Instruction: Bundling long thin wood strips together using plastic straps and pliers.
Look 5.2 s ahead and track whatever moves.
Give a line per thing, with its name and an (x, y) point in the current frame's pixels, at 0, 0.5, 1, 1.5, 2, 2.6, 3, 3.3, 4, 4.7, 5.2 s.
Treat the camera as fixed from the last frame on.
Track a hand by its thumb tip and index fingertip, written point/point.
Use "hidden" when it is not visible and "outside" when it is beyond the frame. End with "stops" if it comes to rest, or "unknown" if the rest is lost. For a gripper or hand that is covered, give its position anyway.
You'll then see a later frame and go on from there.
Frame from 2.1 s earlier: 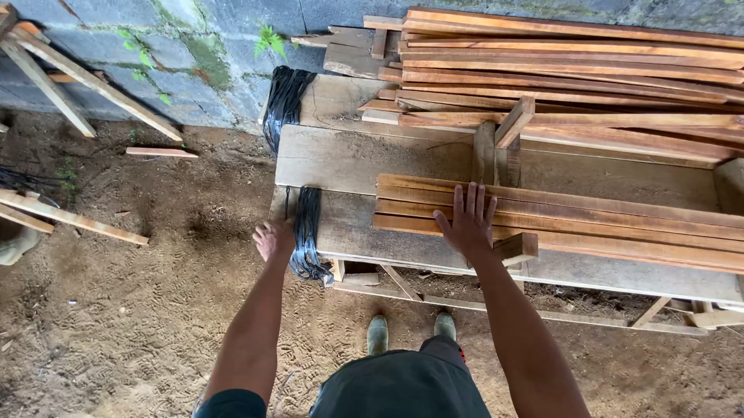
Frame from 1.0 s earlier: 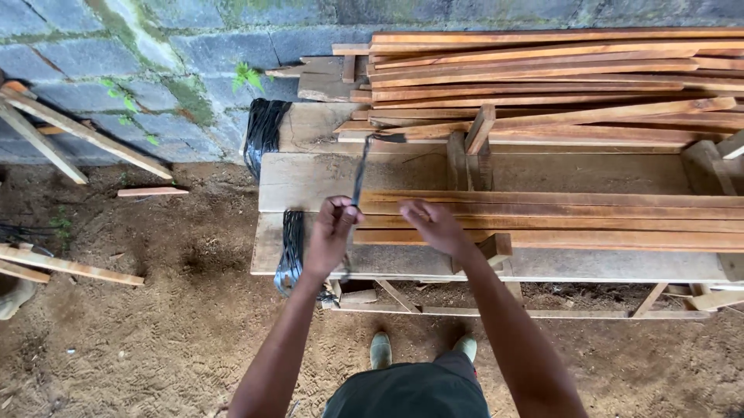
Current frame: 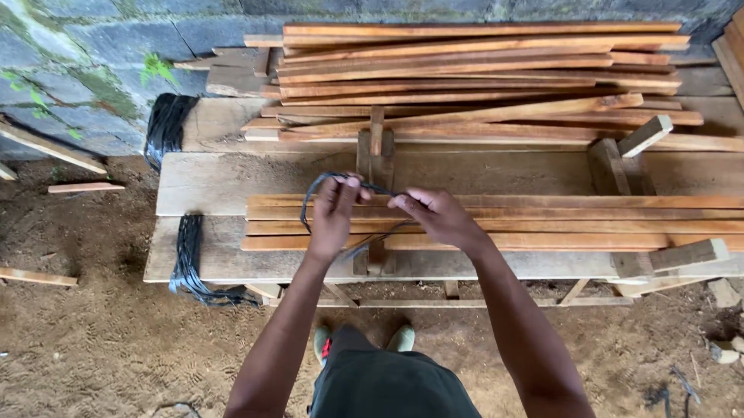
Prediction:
black plastic strap: (377, 189) (373, 172) (367, 163) (409, 157) (468, 165) (517, 182) (612, 113) (472, 148) (458, 182) (435, 189) (434, 197)
left hand: (351, 179)/(359, 184) (299, 158)/(308, 163) (296, 148)/(303, 151) (370, 144)/(374, 147) (465, 169)/(468, 171) (438, 176)/(429, 170) (447, 205)/(434, 183) (446, 205)/(438, 187) (455, 261)/(462, 255) (442, 265)/(445, 254) (437, 255)/(435, 248)
right hand: (399, 202)/(407, 226) (455, 192)/(460, 211) (500, 191)/(495, 194) (519, 198)/(521, 187) (483, 170)/(470, 164) (530, 158)/(530, 155) (636, 41)/(630, 51) (474, 146)/(475, 150) (462, 183)/(461, 184) (452, 186)/(450, 193) (445, 192)/(445, 195)

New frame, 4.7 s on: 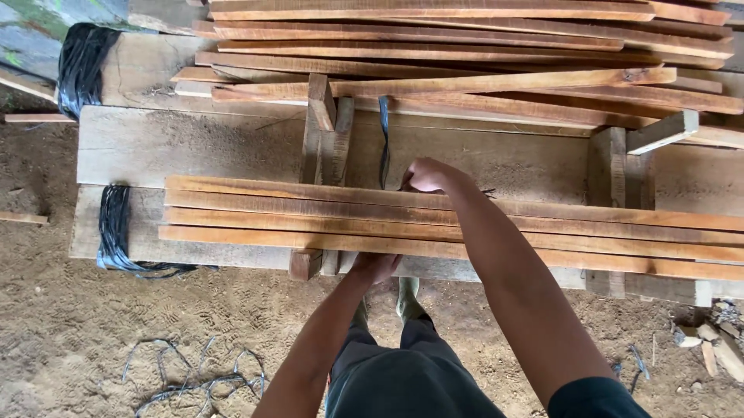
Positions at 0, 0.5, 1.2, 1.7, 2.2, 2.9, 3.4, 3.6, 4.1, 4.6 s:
black plastic strap: (393, 186) (394, 192) (424, 219) (428, 221) (405, 227) (365, 241) (367, 229) (364, 218) (355, 221) (374, 205)
left hand: (397, 268)/(403, 254) (391, 259)/(390, 250) (378, 273)/(389, 270) (373, 273)/(388, 262) (372, 274)/(375, 281) (357, 240)/(351, 238) (350, 235)/(345, 232) (348, 235)/(340, 238) (357, 223)/(345, 231) (370, 211)/(371, 203)
right hand: (413, 185)/(411, 190) (406, 190)/(407, 191) (432, 237)/(422, 228) (441, 235)/(430, 228) (423, 224)/(406, 212) (399, 194)/(391, 188) (395, 196)/(393, 188) (397, 192)/(396, 185) (391, 194)/(394, 188) (388, 156)/(388, 156)

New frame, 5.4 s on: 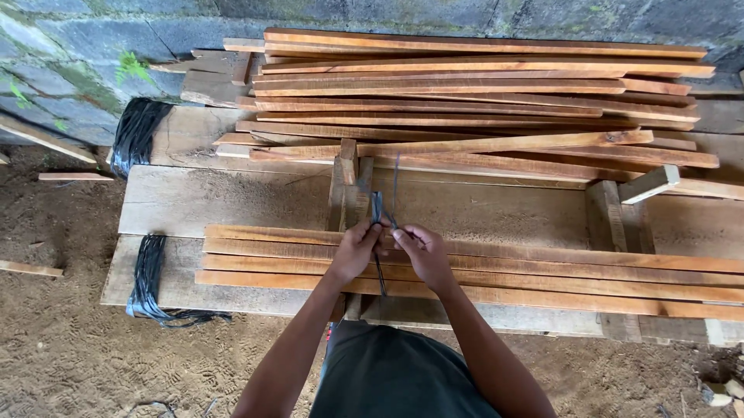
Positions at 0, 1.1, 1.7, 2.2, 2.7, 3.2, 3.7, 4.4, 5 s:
black plastic strap: (380, 242) (381, 235) (382, 239) (383, 239) (384, 240) (386, 253) (389, 243) (384, 238) (394, 235)
left hand: (378, 224)/(388, 231) (386, 227)/(388, 242) (385, 237)/(388, 247) (389, 232)/(389, 233) (387, 230)/(387, 232) (389, 241)/(395, 247) (392, 242)/(393, 258) (384, 227)/(376, 201) (398, 234)/(399, 232)
right hand: (399, 233)/(392, 233) (398, 234)/(399, 225) (404, 227)/(401, 221) (402, 221)/(401, 222) (393, 229)/(391, 237) (403, 241)/(414, 252) (404, 239)/(410, 247) (392, 235)/(394, 241) (399, 220)/(403, 224)

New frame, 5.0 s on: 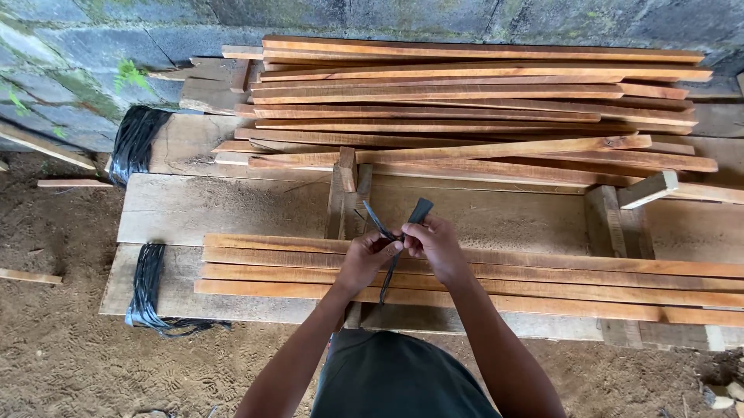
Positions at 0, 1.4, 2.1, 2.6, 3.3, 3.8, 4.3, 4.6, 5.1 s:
black plastic strap: (396, 242) (386, 240) (395, 241) (389, 239) (389, 234) (380, 237) (380, 237) (382, 242) (383, 245)
left hand: (401, 241)/(402, 238) (391, 236)/(388, 257) (397, 242)/(398, 239) (388, 237)/(390, 237) (377, 235)/(376, 245) (370, 232)/(371, 235) (372, 239)/(371, 243) (369, 243)/(370, 247) (378, 248)/(372, 256)
right hand: (402, 226)/(406, 231) (387, 236)/(386, 228) (397, 225)/(400, 236) (395, 236)/(392, 231) (395, 201)/(403, 209) (389, 230)/(385, 223) (386, 218)/(389, 221) (386, 209)/(390, 219) (386, 207)/(388, 218)

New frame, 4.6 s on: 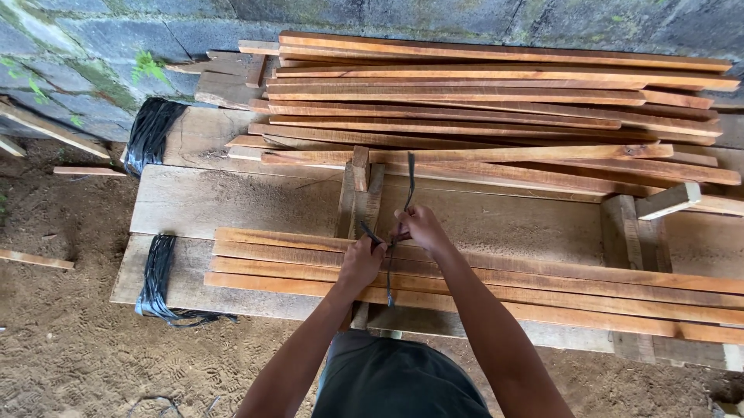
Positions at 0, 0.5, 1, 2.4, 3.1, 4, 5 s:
left hand: (379, 246)/(379, 250) (388, 252)/(382, 259) (381, 227)/(392, 246) (383, 258)/(401, 258) (383, 254)/(399, 273) (392, 259)/(405, 279) (381, 248)/(390, 273)
right hand: (397, 211)/(400, 221) (397, 209)/(398, 221) (404, 199)/(410, 208) (386, 204)/(390, 216) (388, 204)/(387, 219) (399, 202)/(395, 216) (395, 203)/(393, 218)

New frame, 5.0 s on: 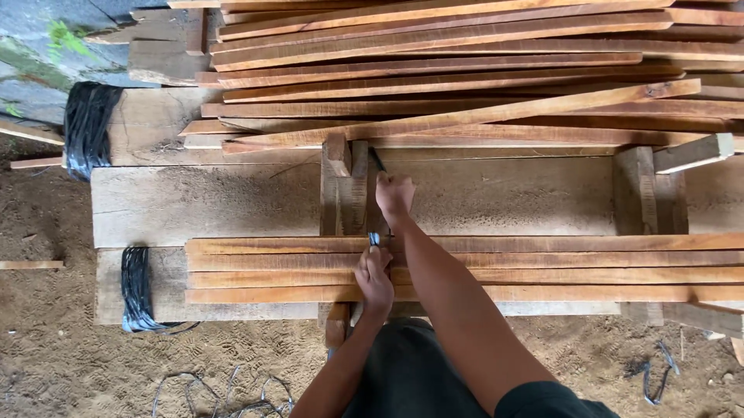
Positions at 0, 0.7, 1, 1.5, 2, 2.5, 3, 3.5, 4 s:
black plastic strap: (381, 238) (384, 233) (385, 241) (388, 238) (391, 234) (392, 244) (388, 256) stops
left hand: (371, 243)/(384, 269) (373, 243)/(394, 263) (378, 247)/(397, 252) (379, 242)/(400, 256) (383, 237)/(395, 260) (380, 207)/(378, 215) (379, 198)/(380, 213) (381, 227)/(378, 224) (393, 231)/(388, 224)
right hand: (384, 178)/(383, 196) (380, 177)/(384, 194) (386, 180)/(385, 196) (380, 179)/(382, 196) (399, 174)/(397, 191) (426, 239)/(425, 254) (399, 265)/(393, 237) stops

